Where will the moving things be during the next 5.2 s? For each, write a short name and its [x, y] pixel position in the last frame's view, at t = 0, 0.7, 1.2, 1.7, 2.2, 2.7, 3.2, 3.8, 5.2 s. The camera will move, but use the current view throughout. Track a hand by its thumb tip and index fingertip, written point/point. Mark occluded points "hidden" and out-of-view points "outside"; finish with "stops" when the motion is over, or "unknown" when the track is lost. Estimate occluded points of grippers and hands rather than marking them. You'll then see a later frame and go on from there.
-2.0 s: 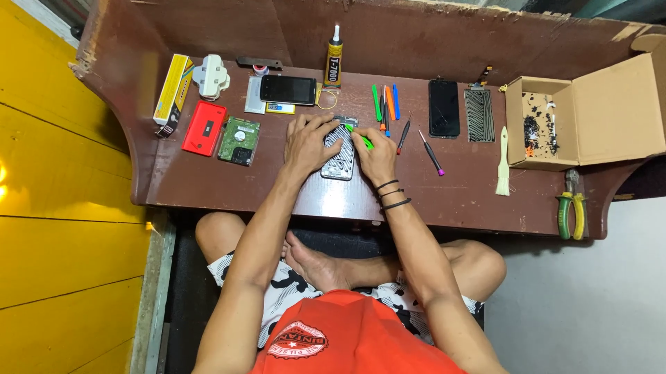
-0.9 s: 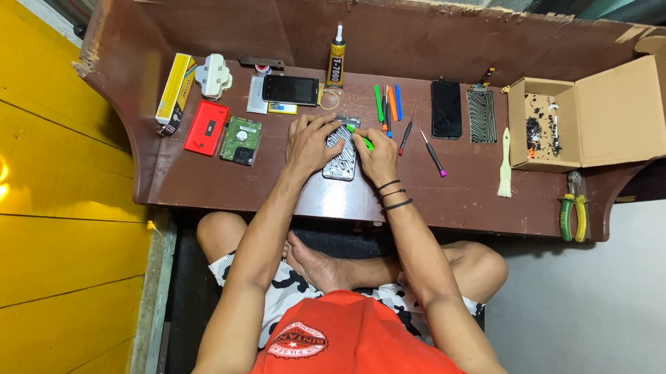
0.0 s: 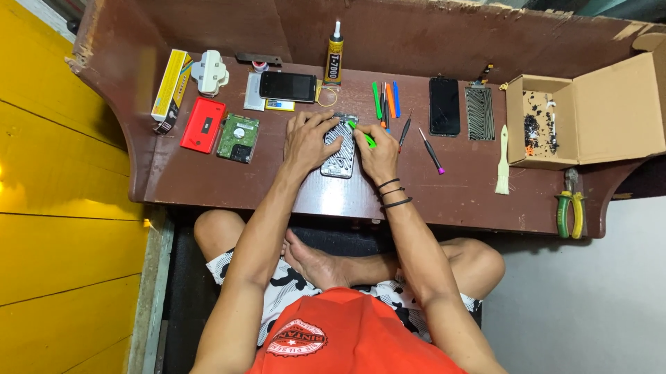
bright green plastic pry tool: [363, 134] [362, 134] [359, 136] [362, 135] [359, 135] [361, 135] [374, 130] [386, 126] [379, 150]
left hand: [343, 138]/[338, 122] [342, 138]/[338, 122] [342, 139]/[338, 122] [343, 139]/[339, 123] [342, 139]/[339, 123] [343, 139]/[339, 123] [342, 141]/[340, 122] [360, 148]/[334, 115] [349, 139]/[347, 125]
right hand: [356, 133]/[357, 130] [355, 133]/[356, 130] [353, 134]/[354, 132] [355, 133]/[355, 130] [355, 133]/[354, 132] [355, 133]/[354, 130] [370, 127]/[370, 122] [382, 121]/[384, 116] [375, 148]/[379, 149]

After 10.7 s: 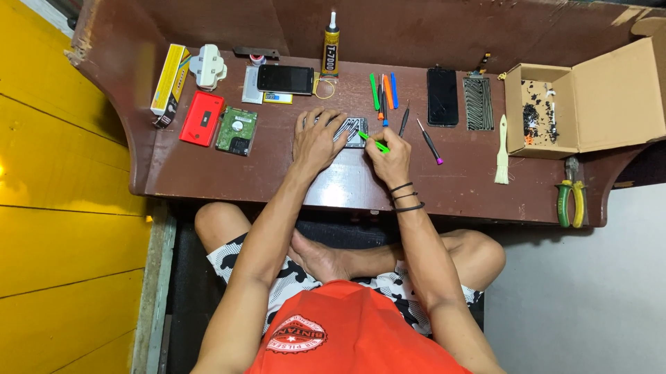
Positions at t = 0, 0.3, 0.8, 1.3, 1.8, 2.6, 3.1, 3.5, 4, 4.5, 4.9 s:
opened phone frame with striped plate: [337, 132] [337, 132] [337, 133] [336, 132] [338, 132] [341, 122] [346, 133] [346, 135] [353, 125] [353, 113] [350, 115]
bright green plastic pry tool: [374, 142] [374, 142] [373, 143] [389, 136] [392, 132] [390, 133] [393, 132] [392, 132] [392, 132] [387, 134] [373, 146]
left hand: [347, 132]/[346, 117] [347, 132]/[346, 117] [346, 132]/[346, 117] [345, 132]/[344, 117] [335, 132]/[328, 121] [343, 135]/[345, 126] [347, 146]/[349, 139] [347, 138]/[333, 130] [347, 156]/[349, 124] [357, 147]/[350, 117] [344, 144]/[342, 118]
right hand: [369, 141]/[372, 141] [369, 141]/[372, 142] [368, 141]/[371, 143] [387, 133]/[387, 131] [389, 129]/[389, 126] [387, 134]/[387, 129] [389, 132]/[390, 127] [389, 132]/[389, 127] [389, 132]/[389, 128] [383, 133]/[385, 129] [367, 142]/[369, 143]

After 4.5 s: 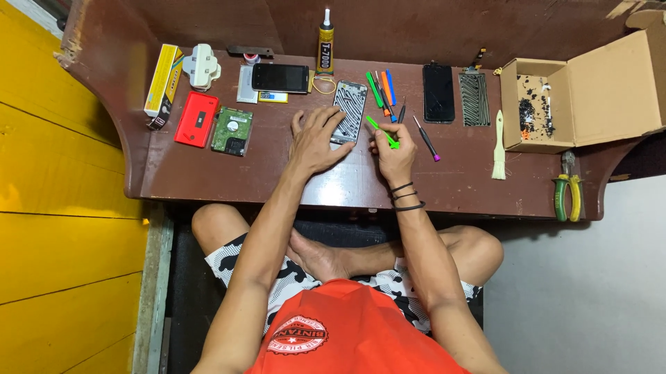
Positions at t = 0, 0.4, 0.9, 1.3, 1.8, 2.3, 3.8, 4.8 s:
bright green plastic pry tool: [382, 132] [368, 144] [362, 146] [362, 144] stops
left hand: [352, 146]/[345, 116] [340, 143]/[337, 117] [336, 145]/[339, 116] [336, 145]/[339, 116] [338, 145]/[342, 117] [343, 144]/[346, 135] [343, 145]/[342, 128] [344, 145]/[342, 129]
right hand: [379, 132]/[380, 127] [362, 140]/[365, 141] [357, 144]/[360, 145] [357, 143]/[359, 144] [360, 141]/[361, 143] stops

